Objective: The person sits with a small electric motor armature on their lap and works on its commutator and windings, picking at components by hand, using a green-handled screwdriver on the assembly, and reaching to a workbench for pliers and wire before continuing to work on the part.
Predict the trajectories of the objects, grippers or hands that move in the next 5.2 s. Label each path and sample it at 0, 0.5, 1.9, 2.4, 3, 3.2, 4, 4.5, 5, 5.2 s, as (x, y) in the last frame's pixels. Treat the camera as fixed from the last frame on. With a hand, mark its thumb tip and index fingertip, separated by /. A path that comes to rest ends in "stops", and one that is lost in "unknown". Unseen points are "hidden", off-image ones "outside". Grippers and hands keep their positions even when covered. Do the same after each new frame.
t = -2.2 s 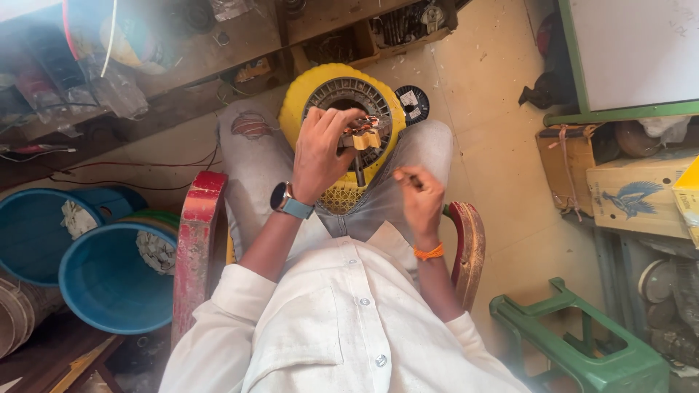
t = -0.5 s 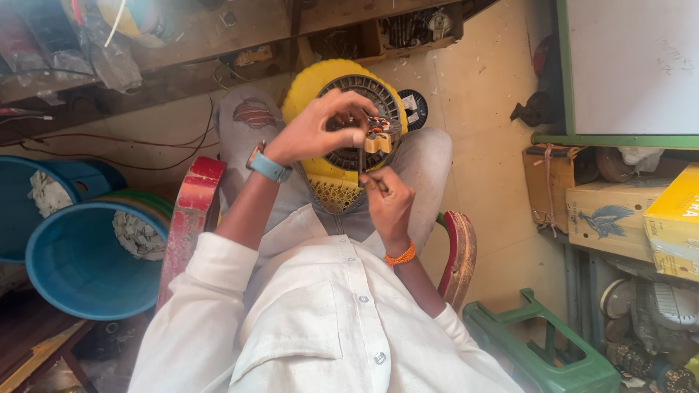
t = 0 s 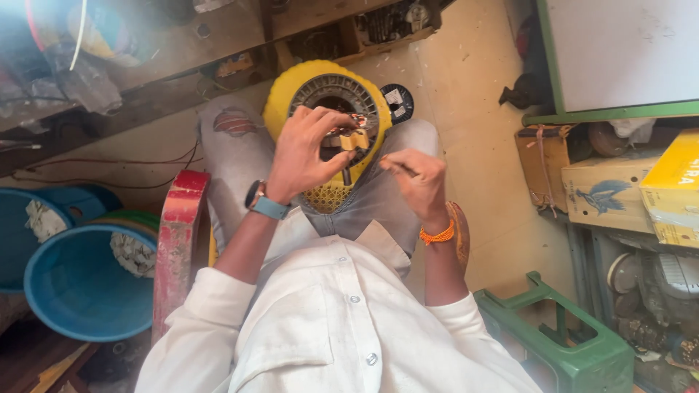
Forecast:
motor armature with copper windings and shaft: (347, 139) (345, 137) (336, 129) stops
thin dark wire-guiding tool: (404, 169) (404, 164) (377, 134) (378, 178) (377, 189) (406, 177) (387, 123) (342, 65) (355, 140) (366, 162)
left hand: (345, 154)/(348, 127) (333, 146)/(339, 127) (337, 119)/(340, 53) (336, 121)/(342, 51) (337, 144)/(345, 104) (334, 140)/(337, 117) (331, 130)/(334, 113) (336, 136)/(319, 96) (333, 116)/(331, 51) (335, 119)/(349, 78)
right hand: (387, 163)/(389, 162) (385, 153)/(387, 151) (352, 135)/(359, 127) (356, 176)/(358, 177) (365, 183)/(363, 177) (393, 171)/(391, 165) (364, 112)/(363, 105) (316, 59)/(318, 56) (337, 138)/(346, 134) (348, 159)/(352, 156)

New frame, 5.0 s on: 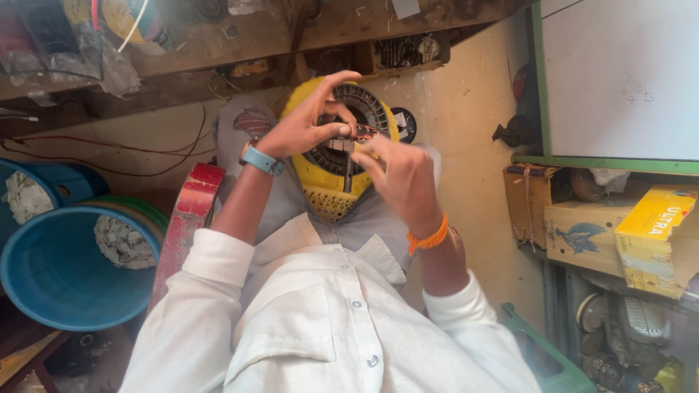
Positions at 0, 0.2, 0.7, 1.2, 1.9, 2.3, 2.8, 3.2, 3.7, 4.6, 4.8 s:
thin dark wire-guiding tool: (374, 156) (377, 178) (395, 188) (393, 125) (372, 116) (387, 179) (388, 195) (399, 141) (373, 93) (358, 195) (381, 199)
left hand: (355, 131)/(362, 72) (357, 134)/(374, 98) (345, 147)/(360, 127) (346, 146)/(354, 131) (355, 127)/(349, 64) (355, 133)/(366, 109) (348, 151)/(360, 127) (346, 145)/(356, 132) (356, 147)/(350, 105) (357, 147)/(364, 114) (354, 151)/(365, 123)
right hand: (356, 152)/(366, 149) (361, 173)/(365, 171) (379, 181)/(383, 179) (371, 116)/(376, 115) (353, 110)/(365, 109) (366, 170)/(373, 171) (374, 184)/(378, 183) (382, 130)/(388, 131) (344, 85)/(357, 81) (349, 186)/(349, 186) (368, 188)/(368, 187)

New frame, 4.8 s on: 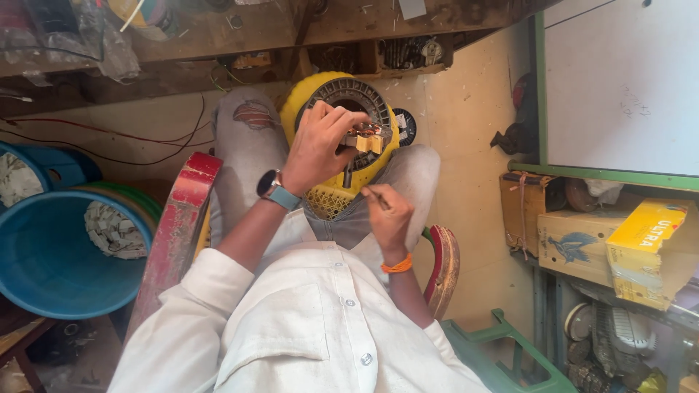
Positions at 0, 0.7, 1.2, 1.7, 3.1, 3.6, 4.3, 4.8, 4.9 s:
thin dark wire-guiding tool: (379, 199) (399, 128) (421, 160) (404, 135) (391, 172) (380, 194) (400, 112) (369, 85) (374, 94)
left hand: (354, 149)/(366, 121) (350, 142)/(363, 125) (347, 145)/(360, 131) (342, 141)/(359, 125) (365, 127)/(377, 73) (355, 148)/(367, 122) (356, 141)/(364, 122) (349, 99)/(339, 68) (360, 109)/(352, 68)
right hand: (366, 187)/(366, 186) (380, 120)/(384, 120) (403, 155)/(406, 154) (390, 130)/(392, 129) (369, 158)/(374, 159) (366, 183)/(368, 180) (375, 99)/(380, 98) (339, 76)/(349, 74) (348, 86)/(360, 86)

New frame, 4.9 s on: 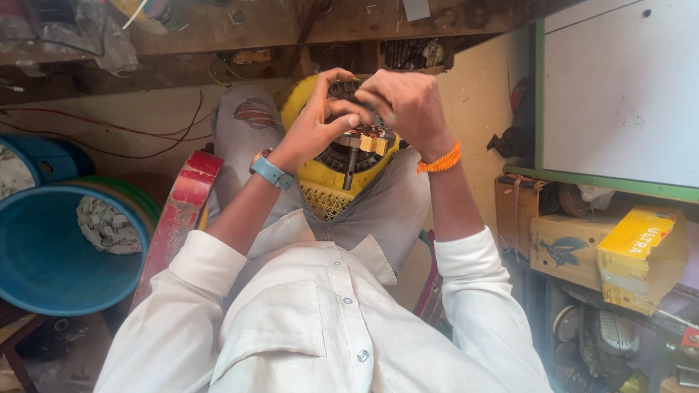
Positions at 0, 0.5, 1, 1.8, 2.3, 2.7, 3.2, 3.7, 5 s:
thin dark wire-guiding tool: (378, 98) (379, 177) (394, 189) (385, 85) (371, 122) (375, 187) (424, 180) (408, 91) (371, 192)
left hand: (363, 113)/(356, 71) (368, 131)/(370, 115) (354, 143)/(365, 125) (364, 147)/(367, 122) (366, 116)/(360, 82) (368, 134)/(368, 112) (360, 141)/(369, 123) (364, 142)/(374, 121) (361, 152)/(378, 118)
right hand: (352, 90)/(364, 90) (362, 167)/(369, 169) (380, 180)/(384, 176) (354, 72)/(364, 67) (353, 120)/(368, 120) (359, 174)/(363, 172) (406, 162)/(410, 165) (384, 69)/(391, 74) (359, 176)/(357, 174)

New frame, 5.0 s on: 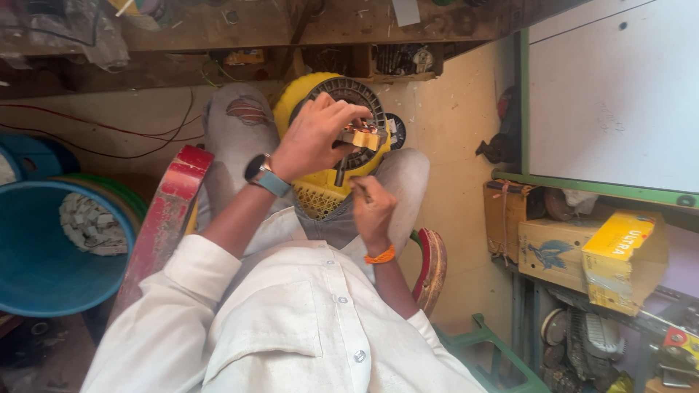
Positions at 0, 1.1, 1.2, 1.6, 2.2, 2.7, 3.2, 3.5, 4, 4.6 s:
thin dark wire-guiding tool: (363, 191) (367, 86) (368, 86) (375, 156) (381, 186) (402, 127) (377, 81) (372, 129) (350, 185) (400, 142)
left hand: (353, 151)/(369, 117) (354, 111)/(345, 72) (361, 108)/(352, 64) (362, 121)/(365, 97) (351, 140)/(364, 120) (356, 138)/(363, 119) (357, 113)/(346, 70) (363, 120)/(368, 77) (357, 151)/(362, 124) (355, 134)/(366, 120)
right hand: (351, 175)/(349, 173) (337, 70)/(349, 68) (341, 70)/(351, 69) (358, 149)/(369, 152) (370, 174)/(369, 169) (386, 111)/(391, 114) (350, 61)/(359, 62) (357, 119)/(366, 121) (341, 174)/(342, 172) (384, 129)/(388, 127)

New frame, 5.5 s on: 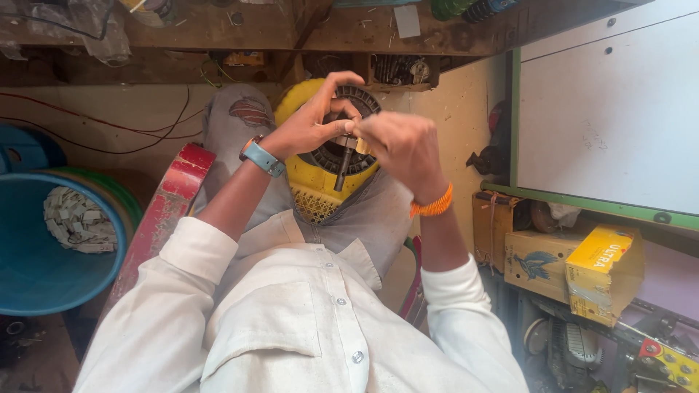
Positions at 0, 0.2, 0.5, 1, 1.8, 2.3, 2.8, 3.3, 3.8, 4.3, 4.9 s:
thin dark wire-guiding tool: (372, 139) (375, 171) (374, 177) (348, 193) (406, 135) (377, 97) (377, 167) (362, 182) (390, 159) (380, 181) (357, 194)
left hand: (365, 127)/(372, 80) (364, 131)/(373, 114) (363, 133)/(367, 121) (355, 162)/(364, 137) (357, 142)/(366, 129) (352, 112)/(346, 69) (356, 134)/(370, 102) (358, 137)/(362, 122) (357, 128)/(361, 120) (355, 128)/(362, 120) (350, 159)/(359, 133)
right hand: (356, 130)/(361, 128) (361, 160)/(366, 157) (361, 166)/(363, 160) (338, 182)/(335, 178) (387, 117)/(393, 118) (352, 81)/(359, 80) (361, 159)/(368, 158) (349, 170)/(354, 167) (373, 149)/(375, 153) (363, 171)/(367, 174) (346, 179)/(348, 181)

